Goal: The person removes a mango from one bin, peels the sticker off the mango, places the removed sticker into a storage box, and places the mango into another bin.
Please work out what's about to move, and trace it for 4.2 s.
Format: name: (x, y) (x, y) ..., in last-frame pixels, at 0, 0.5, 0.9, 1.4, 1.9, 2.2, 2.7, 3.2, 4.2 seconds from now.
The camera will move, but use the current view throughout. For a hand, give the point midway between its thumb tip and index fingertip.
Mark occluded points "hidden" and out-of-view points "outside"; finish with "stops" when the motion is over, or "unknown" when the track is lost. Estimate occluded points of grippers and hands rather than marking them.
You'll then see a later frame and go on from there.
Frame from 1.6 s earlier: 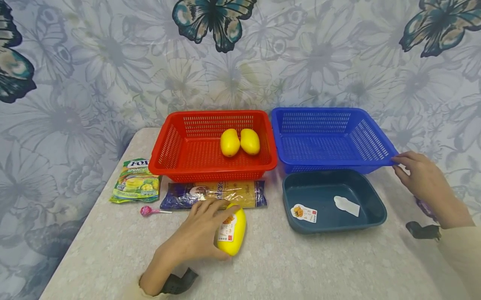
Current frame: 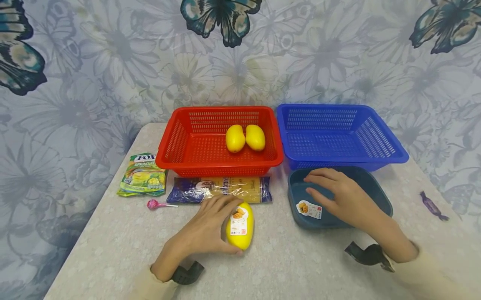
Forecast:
white sticker with orange picture: (239, 222) (240, 221) (241, 221) (241, 221) (241, 221) (242, 220) (261, 208) (313, 181) (334, 202)
right hand: (300, 186) (275, 199) (256, 205) (244, 212) (243, 214) (245, 218) (268, 205) (319, 181) (328, 179)

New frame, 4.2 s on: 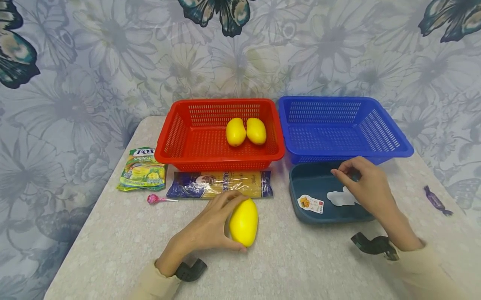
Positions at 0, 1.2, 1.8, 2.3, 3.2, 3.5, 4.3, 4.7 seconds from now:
yellow mango: (243, 223) (243, 223) (236, 201) (220, 138) (218, 119) (216, 127) (217, 133) (215, 133)
left hand: (241, 222) (241, 222) (231, 200) (216, 138) (214, 117) (212, 125) (213, 130) (215, 126)
right hand: (330, 174) (273, 158) stops

